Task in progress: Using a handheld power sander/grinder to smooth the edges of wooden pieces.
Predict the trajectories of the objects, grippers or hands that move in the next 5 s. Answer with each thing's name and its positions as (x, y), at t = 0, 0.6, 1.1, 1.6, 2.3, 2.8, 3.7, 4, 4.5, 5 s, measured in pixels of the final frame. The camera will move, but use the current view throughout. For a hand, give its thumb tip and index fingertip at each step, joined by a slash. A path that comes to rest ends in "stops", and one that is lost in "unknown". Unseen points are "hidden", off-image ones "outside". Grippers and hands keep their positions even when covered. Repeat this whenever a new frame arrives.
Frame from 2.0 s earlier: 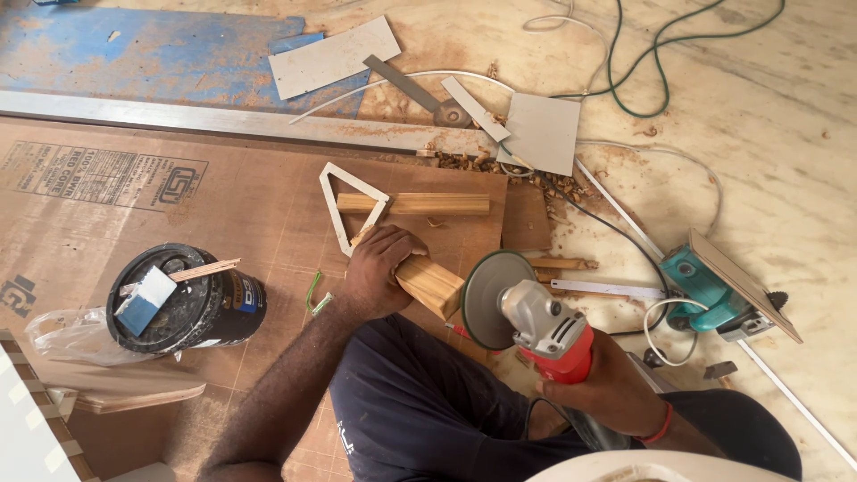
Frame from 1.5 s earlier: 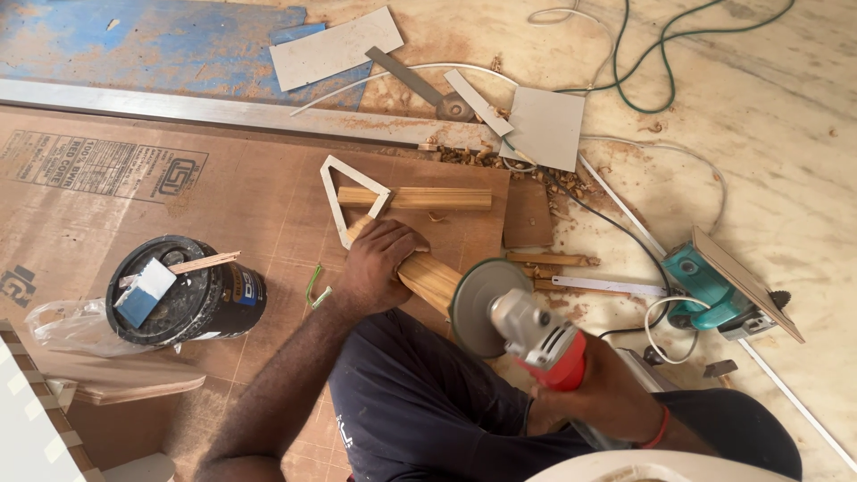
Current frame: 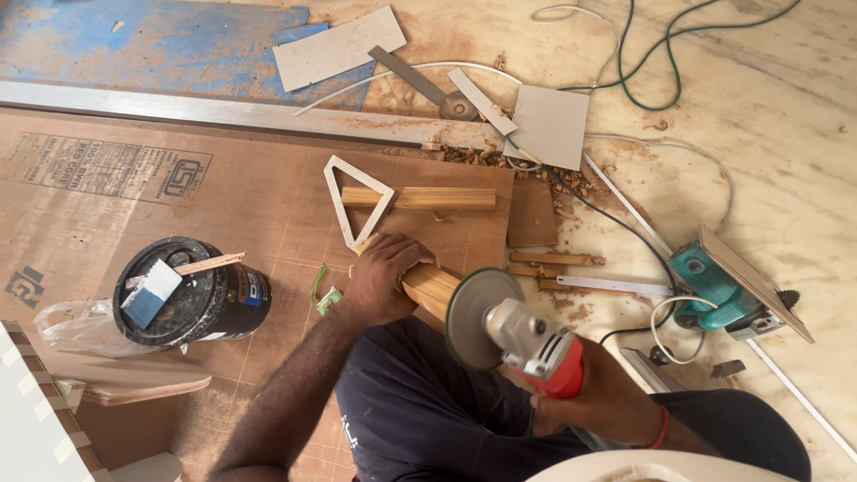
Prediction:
left hand: (430, 291)/(430, 261) (444, 303)/(435, 279) (429, 295)/(428, 267) (468, 316)/(442, 265) (466, 302)/(447, 262) (437, 283)/(433, 248) (478, 335)/(461, 279) (482, 334)/(459, 276) (472, 331)/(458, 277) (455, 310)/(448, 259)
right hand: (537, 404)/(525, 349) (550, 383)/(543, 349) (546, 384)/(540, 357) (544, 370)/(545, 346) (540, 379)/(539, 346) (543, 386)/(538, 344) (541, 382)/(536, 336) (553, 375)/(554, 347) (544, 388)/(540, 343) (545, 394)/(536, 345)

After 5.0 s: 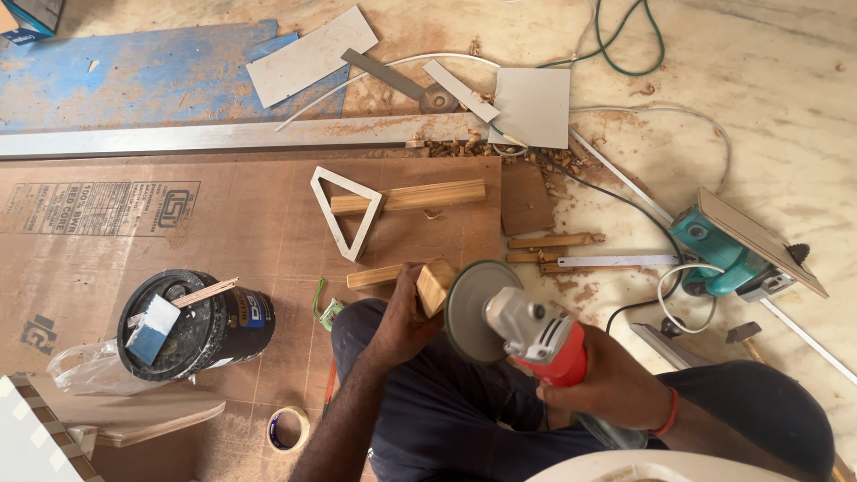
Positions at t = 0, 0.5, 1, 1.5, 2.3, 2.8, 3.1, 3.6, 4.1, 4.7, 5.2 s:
left hand: (448, 315)/(434, 265) (434, 296)/(426, 258) (440, 299)/(429, 257) (461, 318)/(447, 271) (481, 335)/(467, 281) (426, 287)/(460, 282) (418, 279)/(453, 284) (378, 262)/(391, 256) (389, 254)/(380, 245) (387, 252)/(374, 235) (387, 254)/(371, 236)
right hand: (544, 395)/(531, 344) (556, 386)/(553, 341) (544, 401)/(532, 356) (550, 379)/(542, 333) (547, 378)/(535, 329) (582, 359)/(580, 334) (571, 378)/(568, 341) (575, 372)/(572, 339) (556, 393)/(551, 343) (560, 383)/(560, 343) (560, 386)/(557, 348)

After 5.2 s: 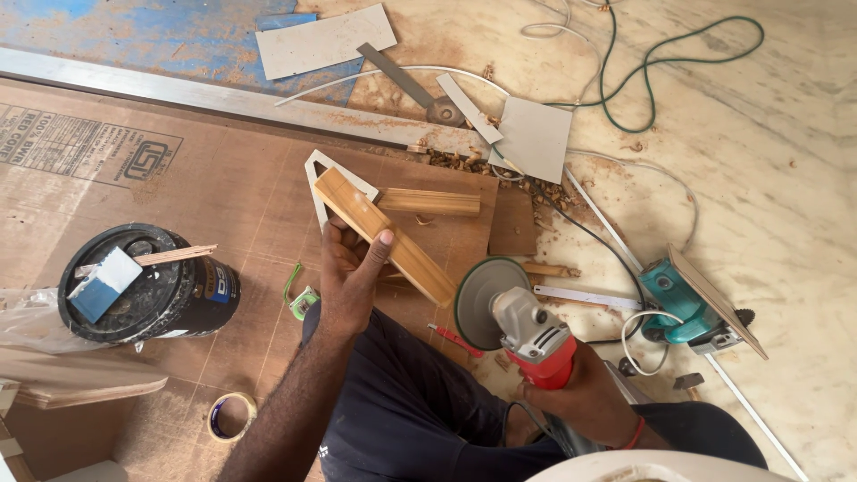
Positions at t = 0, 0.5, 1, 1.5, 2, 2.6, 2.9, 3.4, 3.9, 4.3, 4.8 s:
left hand: (384, 235)/(367, 215) (387, 238)/(395, 244) (388, 240)/(404, 251) (385, 234)/(376, 228) (386, 237)/(373, 221) (384, 243)/(366, 219) (383, 239)/(365, 222) (383, 244)/(358, 223) (374, 237)/(369, 233) (390, 249)/(408, 258) (381, 249)/(397, 256)
right hand: (526, 393)/(527, 357) (523, 397)/(525, 355) (524, 395)/(524, 356) (522, 397)/(522, 356) (521, 400)/(521, 362) (523, 396)/(520, 358) (510, 410)/(504, 353) (510, 415)/(502, 356) (512, 413)/(505, 356) (521, 404)/(517, 350) (535, 386)/(533, 347)

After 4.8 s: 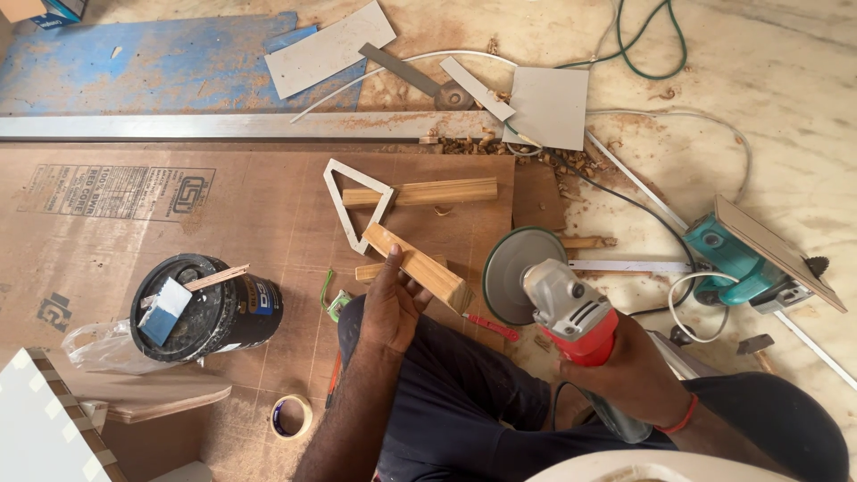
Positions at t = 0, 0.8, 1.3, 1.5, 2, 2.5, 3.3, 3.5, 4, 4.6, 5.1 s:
left hand: (392, 250)/(413, 254) (383, 241)/(381, 233) (385, 247)/(369, 228) (384, 244)/(368, 226) (389, 240)/(379, 222) (394, 243)/(384, 222) (390, 235)/(397, 234) (386, 237)/(401, 238) (391, 245)/(411, 240) (371, 243)/(395, 236) (372, 238)/(398, 227)
right hand: (562, 369)/(558, 328) (556, 379)/(550, 334) (554, 380)/(549, 331) (547, 385)/(543, 335) (545, 387)/(542, 337) (544, 386)/(543, 340) (544, 384)/(538, 338) (553, 377)/(549, 330) (552, 374)/(552, 323) (545, 382)/(547, 336) (541, 392)/(534, 333)

